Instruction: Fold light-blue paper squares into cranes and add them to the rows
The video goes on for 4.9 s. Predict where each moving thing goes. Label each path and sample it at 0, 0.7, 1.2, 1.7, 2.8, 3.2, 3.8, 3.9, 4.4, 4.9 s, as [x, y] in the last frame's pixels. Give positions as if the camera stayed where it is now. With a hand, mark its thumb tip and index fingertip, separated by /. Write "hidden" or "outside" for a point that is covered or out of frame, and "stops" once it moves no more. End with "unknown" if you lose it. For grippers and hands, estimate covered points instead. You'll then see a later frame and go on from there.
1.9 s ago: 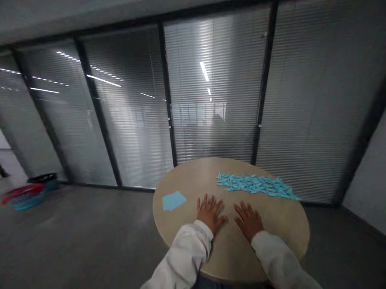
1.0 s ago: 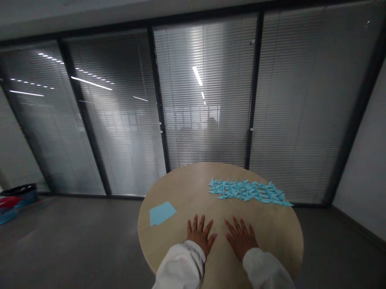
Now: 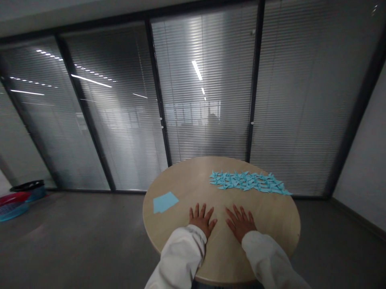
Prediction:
light-blue paper square: [164, 202] [164, 202] [164, 202] [164, 202] [181, 198] [211, 213] [219, 219] [220, 219] [221, 219] [223, 220]

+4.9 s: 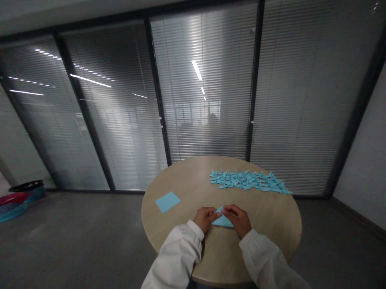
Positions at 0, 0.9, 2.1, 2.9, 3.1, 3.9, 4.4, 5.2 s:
light-blue paper square: [223, 219] [224, 219] [226, 212] [226, 216] [225, 217] [222, 215] [223, 212] [223, 211]
left hand: [221, 213]/[219, 221] [223, 214]/[218, 222] [216, 207]/[212, 204] [213, 207]/[212, 206] [211, 208]/[211, 209] [218, 204]/[216, 203] [222, 209]/[214, 197] [226, 214]/[226, 216]
right hand: [224, 210]/[223, 211] [224, 210]/[223, 210] [231, 205]/[230, 204] [230, 207]/[228, 207] [228, 208]/[227, 208] [228, 207]/[226, 205] [230, 206]/[228, 204] [231, 206]/[229, 203]

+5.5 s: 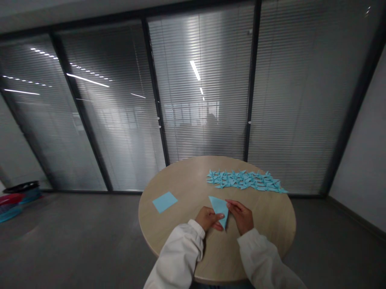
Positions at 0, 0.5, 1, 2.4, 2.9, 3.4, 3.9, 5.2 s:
light-blue paper square: [221, 210] [221, 208] [222, 207] [223, 202] [215, 209] [214, 212] [212, 217] [218, 205]
left hand: [224, 216]/[225, 221] [226, 219]/[228, 226] [228, 221]/[228, 228] [220, 210]/[218, 217] [215, 204]/[211, 213] [212, 195]/[214, 200] [208, 194]/[212, 201] [216, 201]/[214, 211]
right hand: [229, 205]/[227, 201] [230, 204]/[228, 201] [231, 204]/[229, 201] [232, 203]/[232, 202] [222, 210]/[221, 209] [221, 208]/[222, 209] [218, 215]/[220, 215] [224, 206]/[225, 206]

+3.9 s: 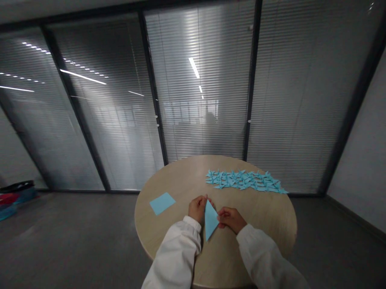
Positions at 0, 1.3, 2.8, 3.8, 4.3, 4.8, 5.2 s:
light-blue paper square: [210, 219] [217, 207] [216, 206] [210, 220] [213, 213] [212, 207] [215, 206]
left hand: [207, 195]/[211, 203] [215, 203]/[213, 213] [214, 203]/[213, 212] [209, 199]/[210, 205] [211, 202]/[210, 209] [212, 203]/[212, 207] [214, 206]/[217, 207]
right hand: [217, 217]/[220, 217] [224, 208]/[224, 208] [222, 209]/[223, 210] [218, 217]/[220, 218] [223, 210]/[220, 204] [218, 216]/[217, 213] [221, 209]/[221, 211]

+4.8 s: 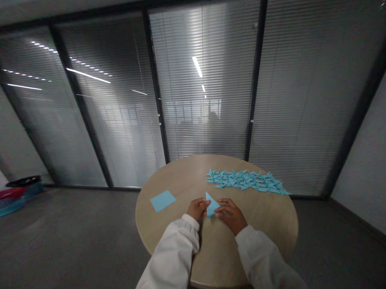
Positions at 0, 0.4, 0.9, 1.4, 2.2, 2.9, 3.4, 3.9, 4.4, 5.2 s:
light-blue paper square: [212, 206] [214, 205] [216, 206] [222, 219] [223, 219] [225, 212] [221, 210] [221, 211] [220, 211] [218, 212]
left hand: [211, 202]/[211, 206] [214, 205]/[217, 206] [217, 207]/[218, 209] [222, 214]/[220, 221] [222, 213]/[221, 216] [223, 212]/[218, 211] [219, 209]/[213, 202] [218, 209]/[214, 204] [219, 209]/[217, 209] [219, 209]/[217, 213]
right hand: [218, 214]/[216, 212] [221, 208]/[221, 210] [221, 209]/[222, 212] [219, 210]/[219, 208] [222, 207]/[222, 208] [228, 201]/[226, 202] [227, 202]/[226, 203] [227, 203]/[225, 200] [226, 203]/[225, 203] [223, 207]/[221, 208]

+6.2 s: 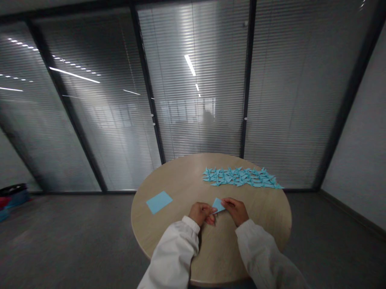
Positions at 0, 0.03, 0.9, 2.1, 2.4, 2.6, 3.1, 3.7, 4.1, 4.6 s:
light-blue paper square: [218, 206] [218, 206] [217, 209] [214, 202] [217, 205] [218, 204] [209, 203] [210, 204] [210, 203] [212, 206]
left hand: [217, 209]/[215, 215] [217, 209]/[215, 215] [216, 206]/[213, 219] [209, 200]/[211, 203] [216, 210]/[216, 200] [215, 206]/[216, 202] [206, 198]/[206, 203] [209, 201]/[206, 205] [210, 199]/[209, 202] [211, 203]/[212, 197]
right hand: [223, 203]/[221, 202] [223, 202]/[221, 202] [219, 205]/[217, 203] [221, 203]/[220, 206] [222, 202]/[223, 207] [221, 201]/[224, 208] [217, 207]/[221, 212] [216, 213]/[212, 208] [217, 210]/[213, 209] [220, 204]/[221, 206]

